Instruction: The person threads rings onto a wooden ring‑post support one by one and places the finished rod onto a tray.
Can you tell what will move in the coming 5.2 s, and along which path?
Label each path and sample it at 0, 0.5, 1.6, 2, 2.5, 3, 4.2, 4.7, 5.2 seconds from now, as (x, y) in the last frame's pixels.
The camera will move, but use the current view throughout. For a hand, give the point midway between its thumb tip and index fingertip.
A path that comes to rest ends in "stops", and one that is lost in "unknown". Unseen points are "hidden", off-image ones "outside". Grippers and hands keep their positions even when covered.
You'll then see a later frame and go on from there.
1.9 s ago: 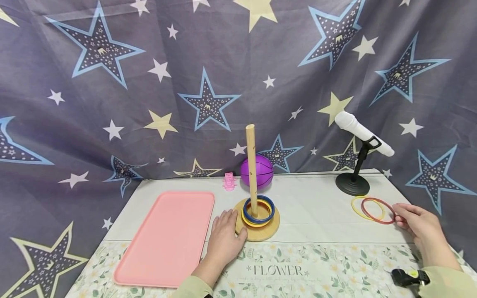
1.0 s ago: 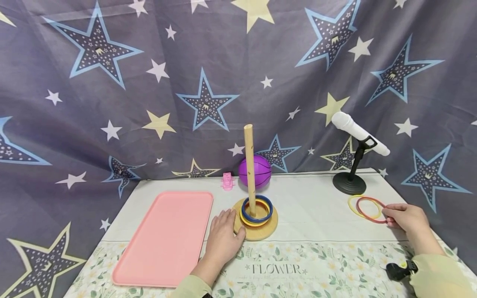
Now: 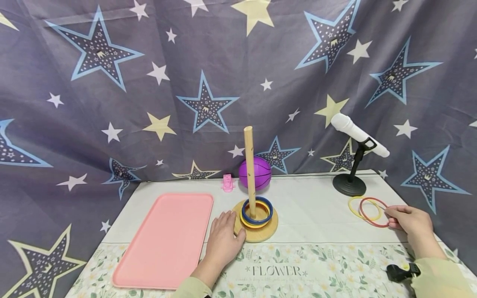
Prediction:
red plastic ring: (376, 212) (376, 211) (359, 186) (344, 175) (320, 162) (295, 153) (255, 142) (254, 150) (255, 165)
right hand: (383, 209) (382, 208) (360, 180) (344, 167) (323, 154) (298, 143) (263, 134) (261, 143) (262, 157)

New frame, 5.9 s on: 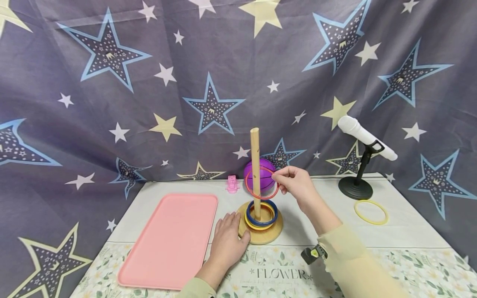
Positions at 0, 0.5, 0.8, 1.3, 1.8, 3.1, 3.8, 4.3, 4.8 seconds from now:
red plastic ring: (262, 182) (264, 194) (263, 199) (264, 207) (263, 209) stops
right hand: (268, 176) (269, 186) (268, 192) (268, 200) (268, 203) (279, 197) (310, 196) (334, 195) (356, 195)

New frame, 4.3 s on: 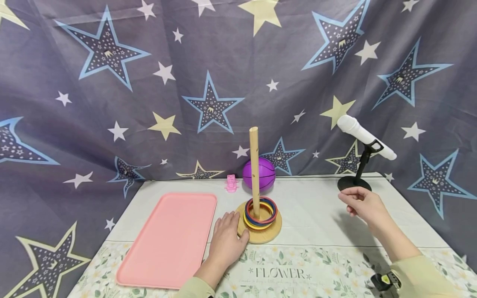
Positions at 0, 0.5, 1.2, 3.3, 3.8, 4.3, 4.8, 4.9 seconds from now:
right hand: (333, 194) (355, 194) (376, 193) (377, 212) (378, 214) unknown

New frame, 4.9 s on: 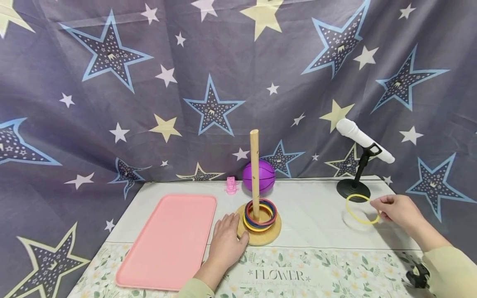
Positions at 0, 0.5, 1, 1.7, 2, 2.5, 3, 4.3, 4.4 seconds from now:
yellow plastic ring: (363, 209) (351, 197) (338, 188) (316, 172) (306, 163) (289, 152) (270, 144) (258, 157) (258, 160)
right hand: (366, 204) (351, 191) (339, 180) (318, 164) (309, 155) (293, 144) (276, 137) (266, 151) (265, 153)

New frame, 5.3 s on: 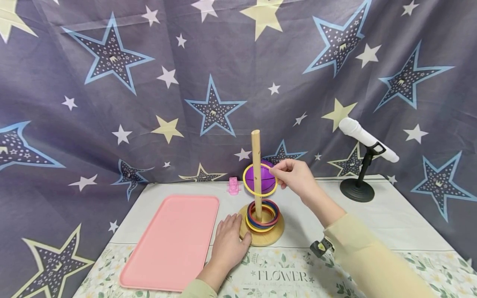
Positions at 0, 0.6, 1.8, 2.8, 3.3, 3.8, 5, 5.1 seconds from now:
yellow plastic ring: (260, 180) (261, 189) (265, 208) stops
right hand: (266, 171) (267, 181) (269, 199) (269, 202) (269, 201) (270, 200) (292, 204) (295, 205)

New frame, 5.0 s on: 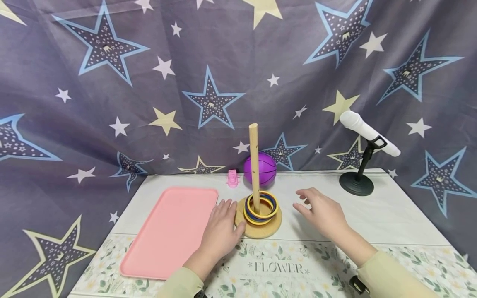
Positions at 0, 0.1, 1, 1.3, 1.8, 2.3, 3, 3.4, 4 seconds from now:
left hand: (234, 210) (234, 210) (235, 215) (234, 215) (234, 215) (234, 215) (225, 214) (210, 215) (182, 216)
right hand: (290, 198) (293, 200) (301, 215) (300, 217) unknown

